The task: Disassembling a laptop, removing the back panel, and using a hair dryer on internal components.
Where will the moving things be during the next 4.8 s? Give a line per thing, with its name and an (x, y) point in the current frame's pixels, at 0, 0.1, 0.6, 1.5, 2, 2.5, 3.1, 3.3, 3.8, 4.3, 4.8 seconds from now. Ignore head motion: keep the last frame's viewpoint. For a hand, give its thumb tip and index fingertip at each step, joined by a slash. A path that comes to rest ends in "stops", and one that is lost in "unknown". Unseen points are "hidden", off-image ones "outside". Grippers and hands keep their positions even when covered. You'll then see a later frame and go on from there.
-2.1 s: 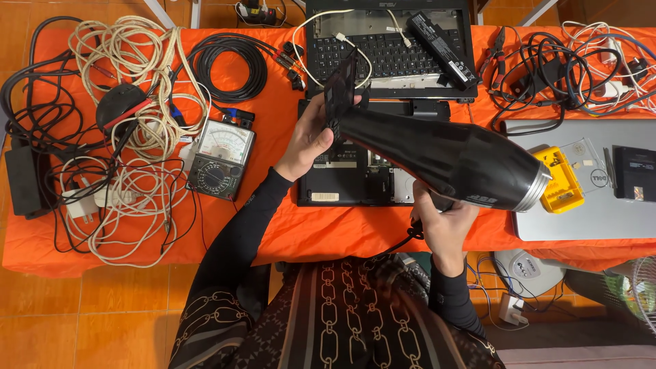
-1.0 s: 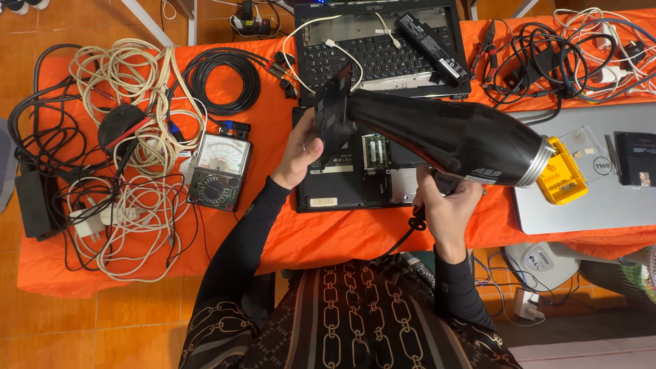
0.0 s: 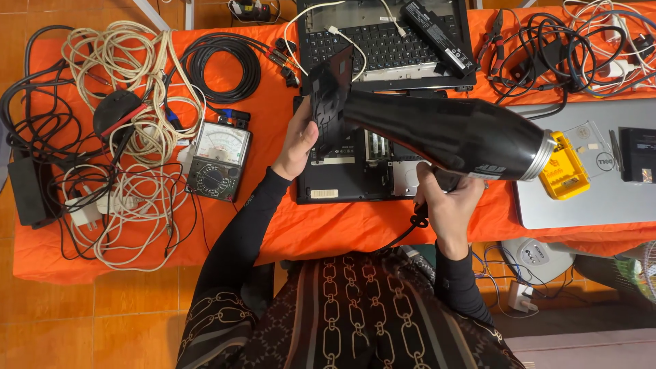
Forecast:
black hair dryer: (451, 134) (456, 135) (428, 145) (430, 143) (426, 147) (425, 140) (403, 158) (399, 156) (424, 140) (397, 155) (397, 154)
black laptop back panel: (330, 100) (334, 101) (323, 95) (319, 95) (309, 90) (308, 90) (297, 79) (297, 82) (305, 94) (280, 87) (274, 88)
left hand: (313, 125)/(322, 90) (310, 124)/(320, 89) (309, 128)/(322, 83) (302, 127)/(316, 83) (294, 121)/(322, 79) (292, 116)/(326, 82) (279, 107)/(306, 77) (277, 106)/(312, 81) (276, 106)/(323, 93) (258, 101)/(295, 81) (247, 97)/(288, 78)
right hand: (422, 165)/(421, 169) (422, 164)/(421, 166) (404, 177)/(408, 179) (409, 173)/(408, 178) (406, 176)/(407, 178) (405, 170)/(408, 171) (387, 186)/(389, 187) (385, 184)/(389, 181) (403, 170)/(408, 172) (386, 185)/(390, 187) (389, 185)/(393, 181)

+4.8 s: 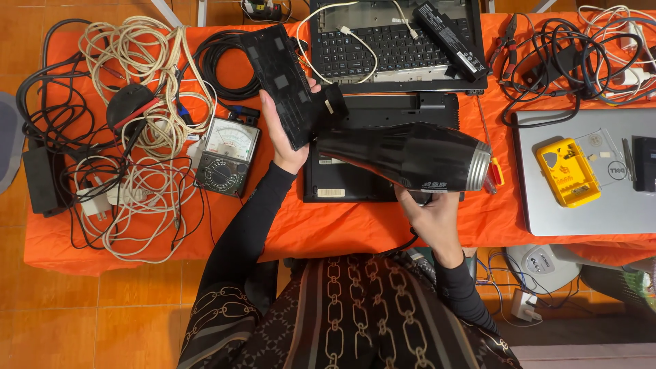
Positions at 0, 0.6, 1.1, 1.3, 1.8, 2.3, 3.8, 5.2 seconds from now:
black hair dryer: (407, 155) (421, 145) (429, 138) (428, 139) (430, 139) (440, 138) (439, 137) (428, 141)
black laptop back panel: (286, 86) (290, 90) (300, 90) (300, 91) (286, 83) (291, 85) (301, 91) (305, 87)
left hand: (259, 94)/(299, 76) (263, 95)/(307, 82) (275, 96)/(318, 84) (275, 96)/(319, 85) (258, 89)/(300, 71) (260, 89)/(307, 74) (269, 94)/(320, 83) (276, 95)/(322, 82)
right hand: (398, 185)/(402, 181) (407, 179)/(409, 184) (413, 172)/(415, 180) (412, 172)/(413, 176) (414, 174)/(419, 176) (423, 170)/(426, 173) (422, 170)/(426, 169) (414, 174)/(418, 176)

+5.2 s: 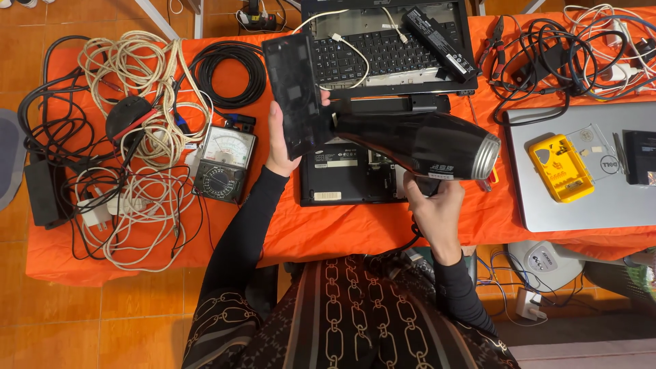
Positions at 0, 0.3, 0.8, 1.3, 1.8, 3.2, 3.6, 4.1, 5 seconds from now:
black hair dryer: (420, 142) (412, 146) (419, 142) (407, 151) (402, 151) (420, 144) (418, 144) (425, 140) (469, 142)
black laptop back panel: (298, 94) (289, 91) (308, 100) (301, 99) (300, 97) (309, 103) (309, 103) (318, 103) (341, 108)
left hand: (269, 102)/(314, 89) (262, 100)/(304, 82) (281, 110)/(324, 95) (279, 106)/(314, 89) (280, 106)/(312, 89) (286, 112)/(321, 95) (286, 111)/(322, 94) (296, 118)/(313, 95) (325, 143)/(345, 110)
right hand: (408, 176)/(412, 177) (401, 178)/(407, 176) (406, 175)/(409, 179) (396, 185)/(398, 185) (392, 184)/(396, 180) (404, 177)/(405, 183) (404, 176)/(405, 181) (406, 174)/(409, 174) (430, 171)/(427, 173)

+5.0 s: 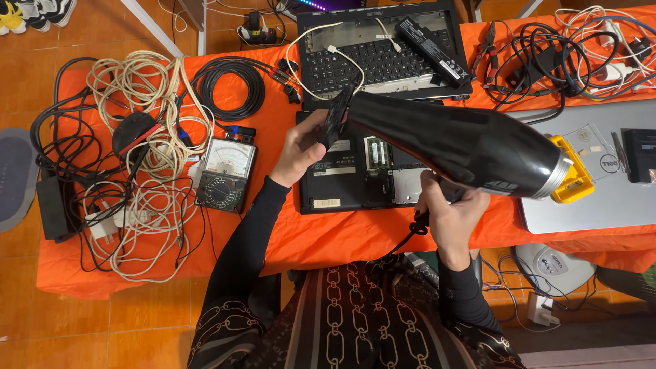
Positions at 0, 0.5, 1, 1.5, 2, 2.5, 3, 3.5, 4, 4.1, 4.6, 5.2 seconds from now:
black hair dryer: (463, 145) (435, 145) (401, 159) (411, 151) (414, 95) (294, 31) (239, 64) (235, 72) (244, 74) stops
black laptop back panel: (337, 116) (330, 112) (299, 96) (296, 96) (276, 101) (186, 117) (204, 118) (221, 113) (322, 98) (362, 91) (501, 30) (434, 53)
left hand: (322, 150)/(341, 117) (318, 149)/(327, 102) (296, 128)/(296, 82) (292, 128)/(297, 82) (262, 119)/(286, 84) (190, 140)/(199, 95) (209, 138)/(235, 108) (205, 133)/(231, 102) (278, 109)/(307, 89) (301, 107)/(320, 86) (368, 125)/(372, 108) (345, 117)/(348, 106)
right hand: (427, 174)/(424, 176) (412, 177)/(414, 180) (391, 190)/(394, 192) (397, 184)/(399, 190) (396, 141)/(398, 149) (298, 86)/(299, 74) (254, 88)/(252, 93) (276, 98)/(269, 93) (386, 106)/(372, 114) (416, 102)/(402, 111) (515, 66)/(498, 70) (468, 75)/(460, 71)

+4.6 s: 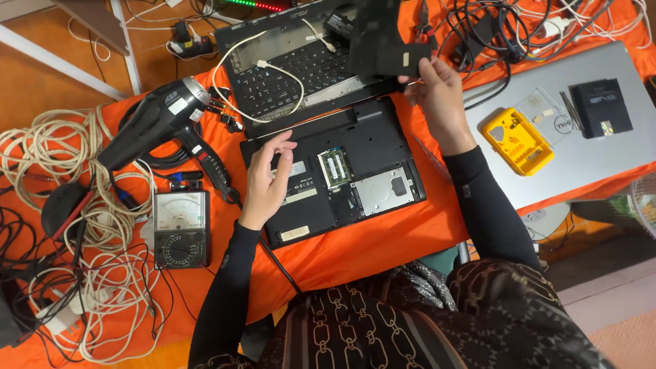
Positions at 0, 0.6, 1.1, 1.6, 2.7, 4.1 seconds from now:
black hair dryer: (157, 121) (157, 121) (157, 121) (157, 121) (151, 124) (510, 157)
black laptop back panel: (381, 43) (328, 75) (312, 71) stops
left hand: (289, 153)/(289, 133) (264, 148)/(266, 135) (253, 147)/(246, 129) (287, 149)/(274, 126) (204, 144)/(165, 139) (366, 225)/(347, 182)
right hand: (425, 58)/(410, 65) (383, 75)/(376, 70) (377, 86)/(368, 85) (369, 94)/(362, 89) (358, 105)/(350, 100) (471, 196)/(470, 190)

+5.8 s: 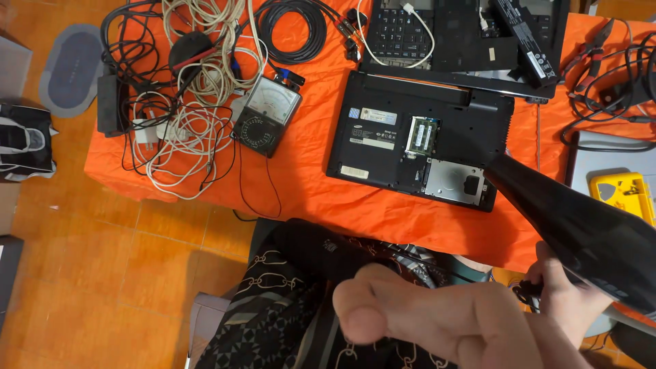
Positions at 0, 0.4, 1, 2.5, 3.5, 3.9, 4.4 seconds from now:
black hair dryer: (584, 231) (591, 243) (576, 249) (555, 246) (529, 257) (534, 257) (544, 260)
left hand: outside/(528, 361) (589, 359)/outside (391, 192)/(376, 191) (392, 194)/(390, 192) (399, 202)/(393, 197) stops
right hand: (539, 253)/(565, 250) (543, 256)/(573, 250) (535, 257)/(556, 243) (529, 260)/(537, 243) (521, 279)/(535, 248) (524, 272)/(537, 248) (526, 282)/(532, 255)

